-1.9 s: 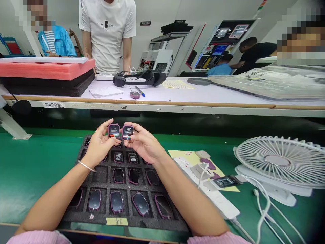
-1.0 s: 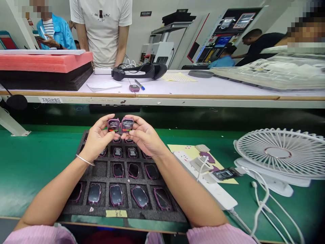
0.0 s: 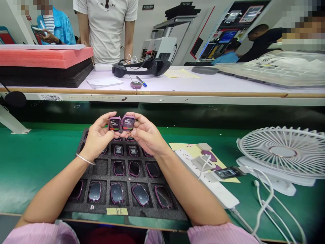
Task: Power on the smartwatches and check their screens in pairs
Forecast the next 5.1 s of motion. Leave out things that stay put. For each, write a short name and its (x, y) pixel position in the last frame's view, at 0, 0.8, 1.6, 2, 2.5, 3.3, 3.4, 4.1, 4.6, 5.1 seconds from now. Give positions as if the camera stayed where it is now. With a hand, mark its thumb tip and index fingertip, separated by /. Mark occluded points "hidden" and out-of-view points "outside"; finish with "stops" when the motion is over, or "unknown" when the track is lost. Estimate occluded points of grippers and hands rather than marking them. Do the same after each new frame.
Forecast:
purple smartwatch: (115, 124) (115, 125) (116, 126) (118, 127) (119, 128) (118, 127) (118, 127) (117, 127) (114, 111) (110, 44)
purple smartwatch: (128, 123) (128, 124) (130, 125) (131, 125) (131, 126) (130, 126) (130, 126) (130, 126) (129, 111) (137, 41)
left hand: (116, 133)/(116, 114) (120, 131)/(117, 115) (122, 134)/(119, 116) (120, 135)/(120, 116) (118, 130)/(120, 117) (115, 134)/(119, 117) (115, 135)/(119, 117) (115, 134)/(119, 116) (117, 121)/(115, 100) (120, 63)/(114, 15)
right hand: (129, 134)/(127, 115) (126, 130)/(125, 116) (127, 131)/(127, 117) (127, 130)/(128, 117) (126, 128)/(128, 118) (126, 129)/(127, 118) (126, 127)/(127, 118) (126, 130)/(127, 117) (133, 104)/(127, 103) (137, 55)/(135, 22)

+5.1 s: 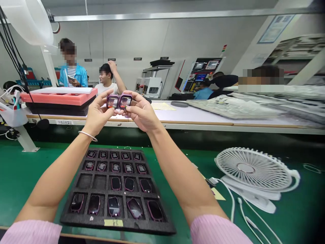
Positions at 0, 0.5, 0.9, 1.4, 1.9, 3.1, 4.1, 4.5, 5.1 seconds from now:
purple smartwatch: (113, 102) (115, 95) (115, 116) (111, 145) (113, 146) (110, 140) (113, 143) (113, 146) (86, 177)
purple smartwatch: (125, 102) (129, 95) (128, 116) (122, 145) (124, 146) (127, 141) (125, 144) (127, 147) (102, 176)
left hand: (117, 110)/(115, 91) (120, 104)/(117, 82) (121, 124)/(117, 104) (116, 147)/(114, 136) (115, 148)/(115, 138) (112, 145)/(110, 133) (115, 147)/(114, 136) (116, 146)/(115, 139) (87, 182)/(90, 169)
right hand: (125, 108)/(124, 94) (128, 104)/(127, 85) (128, 125)/(127, 106) (123, 147)/(120, 138) (122, 147)/(121, 139) (128, 144)/(126, 136) (123, 149)/(123, 138) (123, 146)/(123, 141) (101, 183)/(98, 171)

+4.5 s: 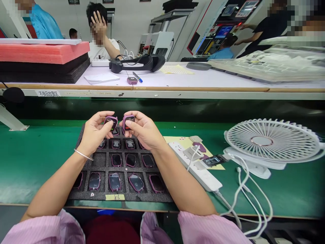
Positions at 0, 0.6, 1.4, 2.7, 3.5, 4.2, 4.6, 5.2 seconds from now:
purple smartwatch: (111, 123) (82, 157) (81, 160) hidden hidden hidden hidden hidden
purple smartwatch: (128, 123) (100, 155) hidden (100, 152) stops
purple smartwatch: (116, 160) (117, 160) (117, 161) (107, 130) (104, 120) stops
purple smartwatch: (131, 160) (130, 161) (130, 161) (124, 132) (114, 120) (117, 120) stops
left hand: (115, 122)/(113, 113) (83, 162)/(86, 149) (121, 163)/(115, 156) (114, 129)/(113, 127) (109, 123)/(107, 114) (110, 124)/(109, 113) stops
right hand: (125, 122)/(124, 116) (99, 163)/(95, 150) (131, 160)/(135, 158) (121, 130)/(124, 128) (117, 122)/(112, 115) (120, 123)/(114, 114) stops

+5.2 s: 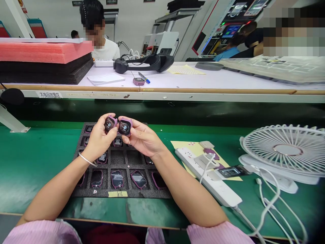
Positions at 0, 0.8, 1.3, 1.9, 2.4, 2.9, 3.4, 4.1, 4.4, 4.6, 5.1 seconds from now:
left hand: (117, 128)/(115, 116) (117, 129)/(115, 116) (118, 128)/(115, 115) (118, 129)/(116, 115) (119, 128)/(116, 116) (114, 120)/(114, 114) (116, 127)/(113, 117) (118, 128)/(114, 118) (117, 130)/(114, 118) (118, 130)/(115, 117) (116, 128)/(116, 119)
right hand: (129, 129)/(120, 119) (128, 129)/(120, 119) (130, 129)/(121, 118) (129, 129)/(121, 119) (128, 128)/(120, 119) (129, 121)/(125, 116) (127, 128)/(124, 117) (127, 129)/(124, 118) (126, 131)/(124, 118) (125, 132)/(125, 117) (127, 125)/(126, 119)

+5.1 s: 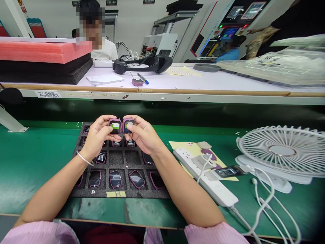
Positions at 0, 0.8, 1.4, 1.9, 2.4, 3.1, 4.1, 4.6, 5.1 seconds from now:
purple smartwatch: (115, 125) (114, 125) (114, 125) (144, 229) (54, 159) (111, 120) (115, 122) stops
purple smartwatch: (128, 125) (128, 125) (128, 125) (134, 135) (163, 201) (130, 124) stops
right hand: (125, 125)/(124, 119) (125, 128)/(124, 119) (125, 131)/(123, 118) (132, 152)/(127, 124) outside/(130, 180) (131, 125)/(127, 115) (131, 131)/(128, 112) stops

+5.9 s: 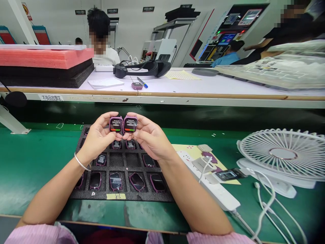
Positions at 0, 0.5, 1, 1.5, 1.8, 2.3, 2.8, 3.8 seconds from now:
purple smartwatch: (116, 125) (117, 125) (115, 126) (115, 126) (115, 126) (124, 136) (119, 133) (109, 128)
purple smartwatch: (131, 125) (130, 124) (131, 125) (131, 126) (131, 126) (131, 123) (130, 128) (129, 134)
left hand: (120, 135)/(118, 114) (119, 136)/(118, 115) (118, 129)/(117, 117) (118, 128)/(117, 118) (117, 129)/(117, 117) (127, 148)/(130, 128) unknown
right hand: (131, 134)/(127, 115) (131, 136)/(127, 115) (130, 132)/(127, 116) (130, 133)/(127, 117) (130, 132)/(126, 116) (131, 133)/(127, 116) (131, 137)/(125, 119) (134, 146)/(124, 126)

